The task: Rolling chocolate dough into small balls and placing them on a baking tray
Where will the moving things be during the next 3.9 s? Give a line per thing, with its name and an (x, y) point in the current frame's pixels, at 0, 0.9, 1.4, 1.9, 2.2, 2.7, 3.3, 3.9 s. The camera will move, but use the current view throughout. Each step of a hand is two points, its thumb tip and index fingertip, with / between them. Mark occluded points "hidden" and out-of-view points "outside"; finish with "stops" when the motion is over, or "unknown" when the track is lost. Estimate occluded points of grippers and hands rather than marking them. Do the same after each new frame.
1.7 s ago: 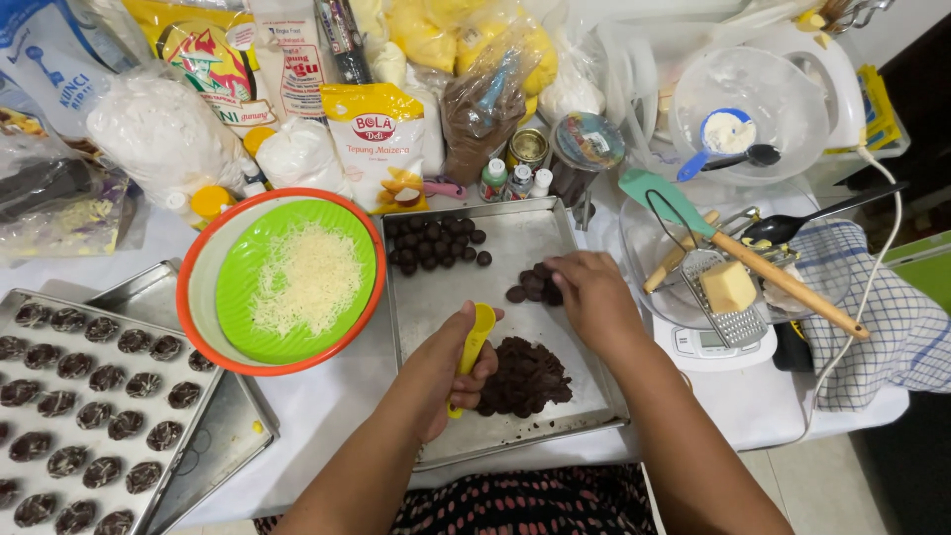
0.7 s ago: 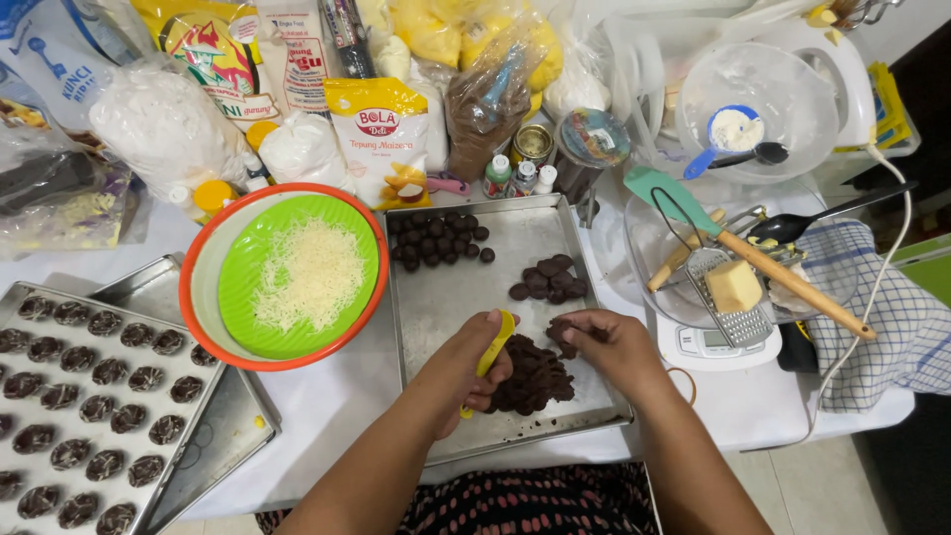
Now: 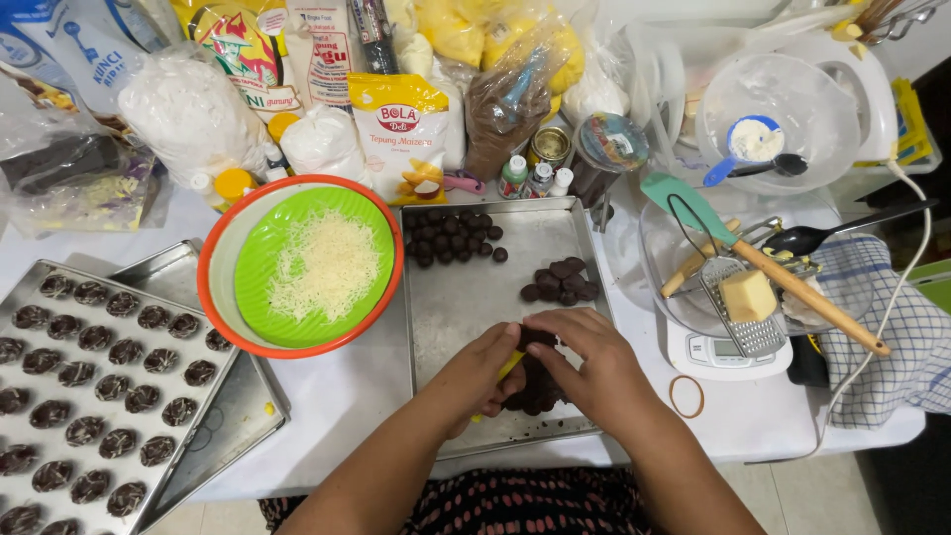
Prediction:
yellow measuring spoon: (508, 366) (509, 364) (521, 352) (529, 345) (502, 349) (495, 339) (503, 351) (502, 347)
small piece of chocolate dough: (535, 337) (540, 325) (537, 326) (533, 324) (519, 313) (508, 313) (520, 326) (517, 317)
left hand: (520, 320)/(531, 337) (507, 310)/(547, 335) (525, 326)/(551, 331) (528, 327)/(544, 338) (504, 309)/(538, 322) (493, 300)/(526, 324) (511, 304)/(532, 336) (508, 308)/(529, 328)
right hand: (535, 345)/(524, 318) (546, 336)/(546, 313) (549, 338)/(544, 317) (554, 335)/(552, 318) (577, 361)/(567, 354) (576, 368)/(574, 350) (576, 331)/(573, 312) (526, 336)/(518, 311)

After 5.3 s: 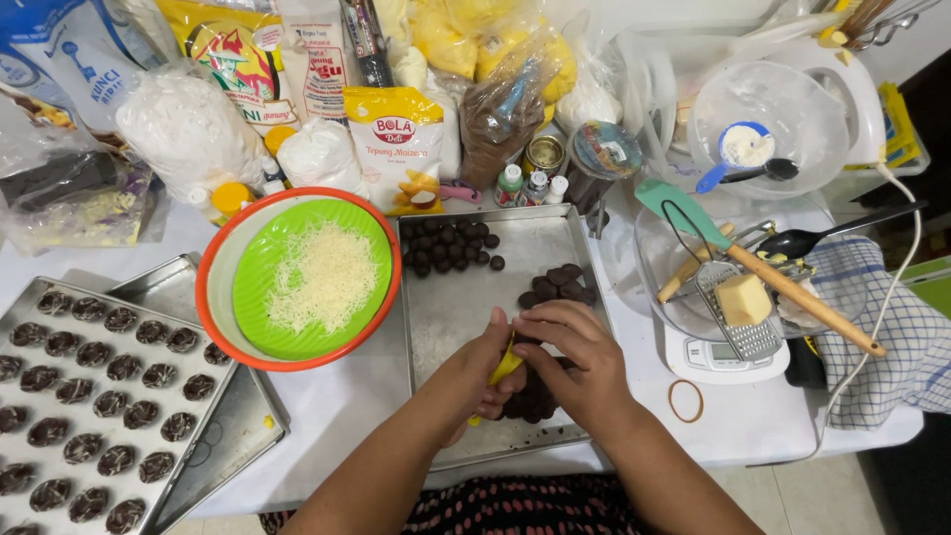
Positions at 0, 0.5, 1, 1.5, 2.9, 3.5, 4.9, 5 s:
yellow measuring spoon: (505, 366) (508, 364) (519, 361) (512, 347) (513, 373) (515, 373) (506, 340) (507, 332)
small piece of chocolate dough: (522, 333) (527, 333) (531, 333) (527, 337) (533, 339) (534, 344) (540, 301) (532, 312)
left hand: (499, 304)/(520, 364) (503, 308)/(520, 366) (525, 327)/(532, 358) (537, 341)/(553, 352) (522, 325)/(556, 353) (527, 332)/(543, 363) (479, 295)/(515, 316) (484, 298)/(502, 305)
right hand: (518, 344)/(516, 326) (514, 338)/(512, 329) (538, 332)/(539, 296) (566, 325)/(548, 305) (526, 355)/(527, 317) (559, 336)/(542, 313) (545, 303)/(545, 278) (530, 318)/(530, 296)

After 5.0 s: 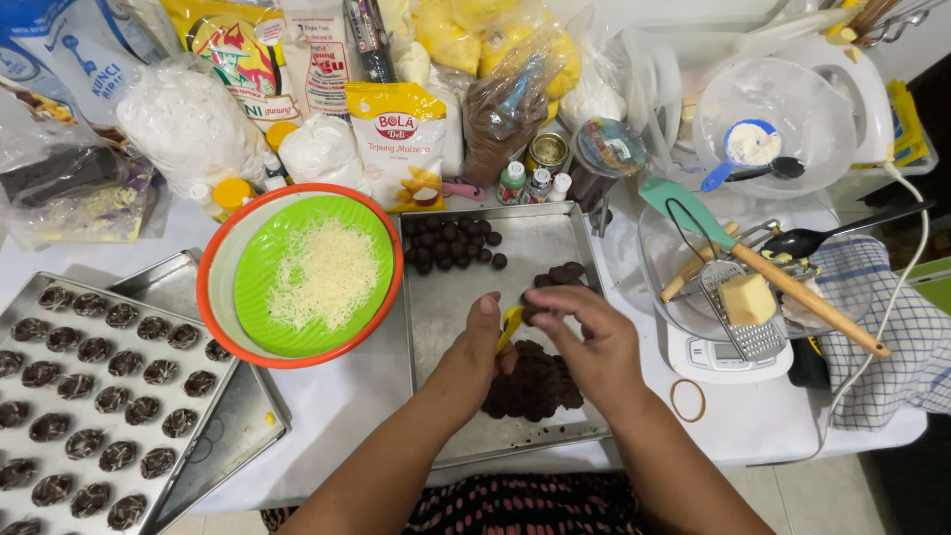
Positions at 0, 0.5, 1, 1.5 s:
small piece of chocolate dough: (532, 311) (531, 298) (532, 301) (583, 273)
left hand: (484, 298)/(502, 304) (484, 309)/(472, 289) (490, 313)/(478, 294) (459, 294)/(488, 302)
right hand: (529, 317)/(529, 295) (534, 303)/(533, 277) (539, 303)/(530, 281) (589, 270)/(585, 250)

